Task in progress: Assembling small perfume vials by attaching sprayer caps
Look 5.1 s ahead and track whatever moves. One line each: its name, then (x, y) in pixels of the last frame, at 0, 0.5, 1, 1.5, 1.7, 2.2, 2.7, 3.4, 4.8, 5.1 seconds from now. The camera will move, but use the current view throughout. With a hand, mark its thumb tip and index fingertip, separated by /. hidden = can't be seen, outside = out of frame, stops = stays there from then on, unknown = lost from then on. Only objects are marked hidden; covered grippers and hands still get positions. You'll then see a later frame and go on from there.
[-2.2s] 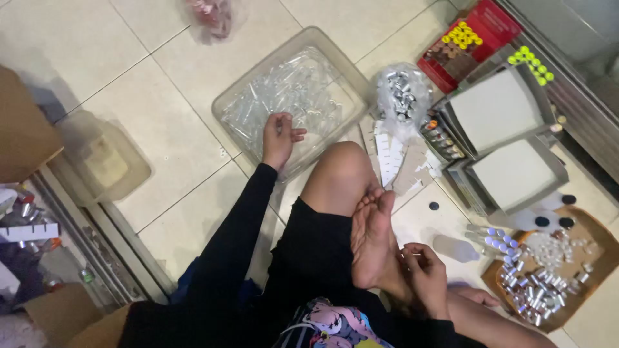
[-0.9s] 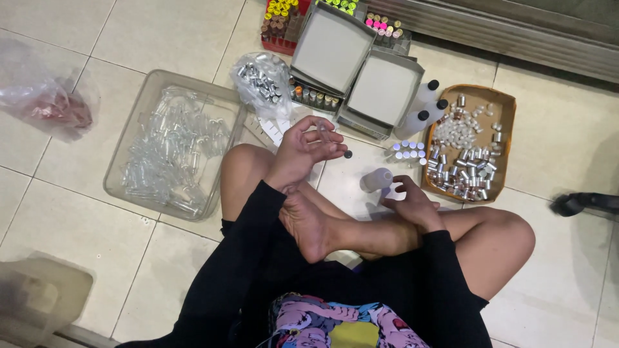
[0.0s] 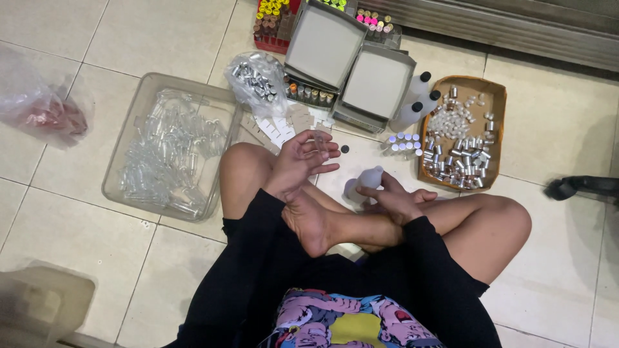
small clear glass vial: (319, 144) (339, 145) (372, 130) (377, 125) (378, 123) (377, 120) (376, 118) (376, 115) stops
translucent plastic squeeze bottle: (367, 183) (395, 160) (416, 131) (420, 120) (421, 117) (420, 112) (419, 108) (420, 104) (423, 101) (424, 100)
left hand: (330, 155)/(331, 137) (346, 151)/(352, 144) (379, 138)/(386, 113) (382, 134)/(388, 109) (384, 133)/(390, 105) (384, 129)/(390, 103) (381, 128)/(389, 100) stops
right hand: (355, 188)/(367, 179) (384, 166)/(388, 142) (399, 149)/(411, 108) (409, 138)/(413, 95) (413, 134)/(416, 91) (417, 128)/(414, 87) (418, 125)/(414, 86) (422, 123)/(416, 83) (424, 119)/(416, 80) (425, 119)/(417, 79)

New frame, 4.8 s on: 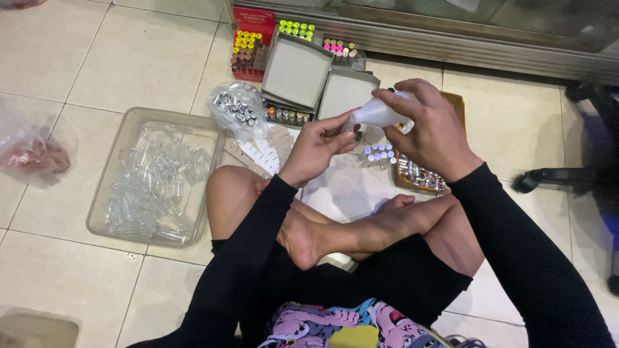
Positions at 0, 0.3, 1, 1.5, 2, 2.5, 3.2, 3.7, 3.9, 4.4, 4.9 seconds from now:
small clear glass vial: (348, 127) (349, 126) (350, 125) (347, 126) (319, 157) (318, 158) (316, 159) (317, 158) (316, 157) (327, 154) (332, 151)
translucent plastic squeeze bottle: (385, 111) (386, 110) (388, 110) (386, 125) (348, 184) stops
small white plastic vial plug: hidden hidden hidden hidden hidden hidden (431, 143) (437, 138) (439, 133) (387, 139) (345, 142)
left hand: (353, 135)/(354, 111) (353, 135)/(355, 111) (354, 135)/(357, 111) (354, 135)/(358, 109) (324, 162)/(324, 153) (324, 162)/(325, 151) (322, 167)/(323, 154) (321, 165)/(323, 152) (320, 164)/(323, 150) (327, 164)/(332, 148) (322, 155)/(335, 145)
right hand: (388, 127)/(377, 93) (390, 127)/(377, 93) (391, 127)/(380, 93) (374, 137)/(384, 95) (345, 194)/(351, 171) (358, 198)/(358, 168) (430, 148)/(430, 142) (437, 138)/(439, 138) (437, 135)/(441, 131) (383, 144)/(388, 130) (349, 142)/(344, 137)

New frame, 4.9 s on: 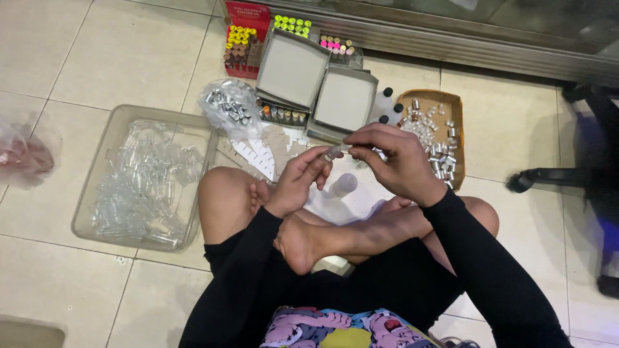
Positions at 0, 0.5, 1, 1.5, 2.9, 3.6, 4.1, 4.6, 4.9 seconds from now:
small clear glass vial: (331, 155) (330, 165) (324, 171) (333, 174) (339, 170) (236, 159) (200, 175) (209, 172) (208, 172)
small white plastic vial plug: (345, 148) (338, 161) (334, 171) (342, 174) (349, 170) hidden hidden (216, 167) (215, 167)
left hand: (320, 159)/(334, 149) (318, 165)/(333, 159) (316, 169)/(333, 159) (324, 173)/(343, 166) (332, 177)/(343, 165) (219, 160)/(237, 159) (169, 167)/(207, 178) (173, 168)/(211, 180) (174, 167)/(212, 181)
right hand: (349, 148)/(345, 143) (343, 167)/(342, 168) (337, 172)/(346, 182) (348, 175)/(350, 186) (356, 163)/(354, 183) (376, 152)/(370, 161) (282, 136)/(283, 136) (249, 122)/(254, 120) (250, 118)/(254, 116)

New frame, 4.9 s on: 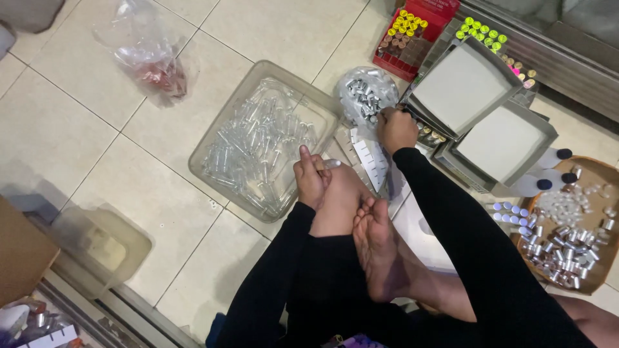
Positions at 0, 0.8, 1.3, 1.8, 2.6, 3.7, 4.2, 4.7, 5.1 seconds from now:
small clear glass vial: (327, 164) (349, 158) (502, 197) (519, 225) (507, 222) (512, 238) (481, 235) (616, 256) (558, 246)
small white plastic vial plug: (336, 162) (356, 156) (523, 201) (532, 231) hidden hidden hidden hidden hidden
silver metal vial cap: hidden (454, 170) (584, 227) (548, 239) (531, 232) (540, 246) (509, 233) outside (594, 243)
left hand: (299, 148)/(326, 174) (337, 146)/(349, 161) (489, 188)/(488, 181) (523, 226)/(521, 210) (507, 217)/(501, 208) (511, 235)/(515, 211) (500, 251)/(510, 235) (437, 165)/(432, 151) (436, 173)/(446, 159)
right hand: (378, 117)/(380, 116) (451, 175)/(463, 165) (574, 233)/(601, 221) (543, 244)/(563, 234) (531, 238)/(539, 225) (546, 247)/(541, 217) (516, 228)/(505, 205) outside (580, 241)/(585, 223)

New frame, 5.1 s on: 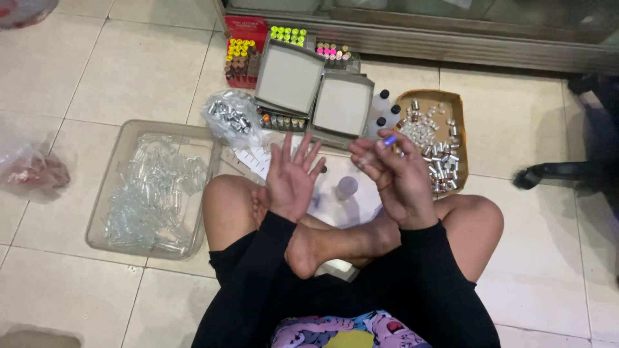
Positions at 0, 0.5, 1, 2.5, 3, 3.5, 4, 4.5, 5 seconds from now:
small clear glass vial: (372, 155) (361, 166) (361, 162) (389, 155) (378, 149) (377, 155) (389, 146) (388, 145) (364, 157)
silver metal vial cap: (390, 141) (379, 150) (381, 149) (409, 152) (404, 140) (403, 145) (418, 142) (417, 141) (389, 153)
left hand: (270, 142)/(290, 131) (277, 145)/(283, 127) (267, 148)/(278, 127) (278, 153)/(294, 146) (272, 149)/(280, 135) (270, 153)/(273, 140) (260, 151)/(269, 139) (264, 145)/(268, 132) (283, 145)/(280, 131)
right hand: (378, 143)/(380, 131) (364, 154)/(374, 136) (363, 153)/(378, 136) (399, 141)/(399, 145) (389, 136)/(397, 125) (385, 142)/(397, 131) (390, 139)/(415, 124) (389, 136)/(414, 121) (364, 151)/(388, 137)

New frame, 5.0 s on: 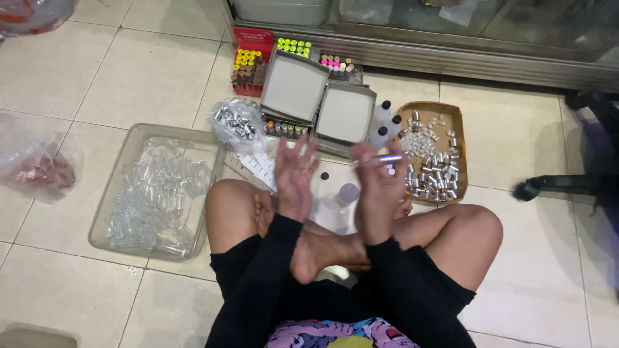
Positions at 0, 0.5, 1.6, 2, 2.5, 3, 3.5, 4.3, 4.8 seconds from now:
small clear glass vial: (366, 162) (334, 174) (359, 167) (335, 178) (343, 172) (346, 175) (360, 165) (337, 179) (343, 175)
silver metal vial cap: (390, 159) (349, 167) (375, 159) (350, 172) (359, 164) (363, 168) (379, 158) (350, 175) (358, 169)
left hand: (287, 150)/(284, 137) (325, 151)/(317, 139) (314, 159)/(307, 149) (329, 155)/(314, 142) (304, 154)/(313, 146) (307, 156)/(313, 151) (297, 150)/(300, 142) (330, 153)/(332, 146) (336, 156)/(328, 148)
right hand: (365, 156)/(389, 143) (359, 157)/(384, 136) (357, 160)/(368, 146) (342, 166)/(362, 151) (343, 166)/(352, 151) (343, 168)/(357, 156) (357, 157)/(373, 145) (360, 156)/(383, 144) (386, 147)/(404, 137)

